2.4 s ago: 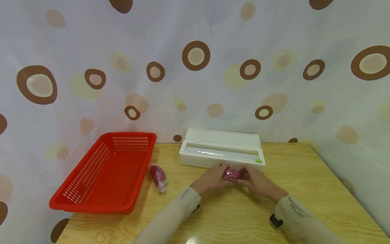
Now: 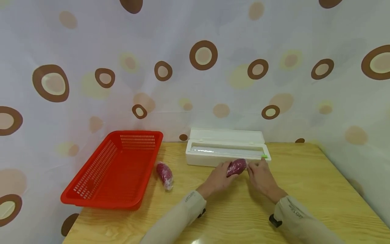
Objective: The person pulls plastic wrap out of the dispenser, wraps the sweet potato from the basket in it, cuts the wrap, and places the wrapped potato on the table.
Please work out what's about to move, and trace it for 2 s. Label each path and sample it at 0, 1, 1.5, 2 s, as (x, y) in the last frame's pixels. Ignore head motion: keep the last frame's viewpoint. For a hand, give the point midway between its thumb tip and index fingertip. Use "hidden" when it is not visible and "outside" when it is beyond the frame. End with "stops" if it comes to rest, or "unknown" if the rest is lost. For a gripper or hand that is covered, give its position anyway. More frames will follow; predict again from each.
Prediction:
right hand: (251, 167) (251, 169) (245, 168) (241, 163)

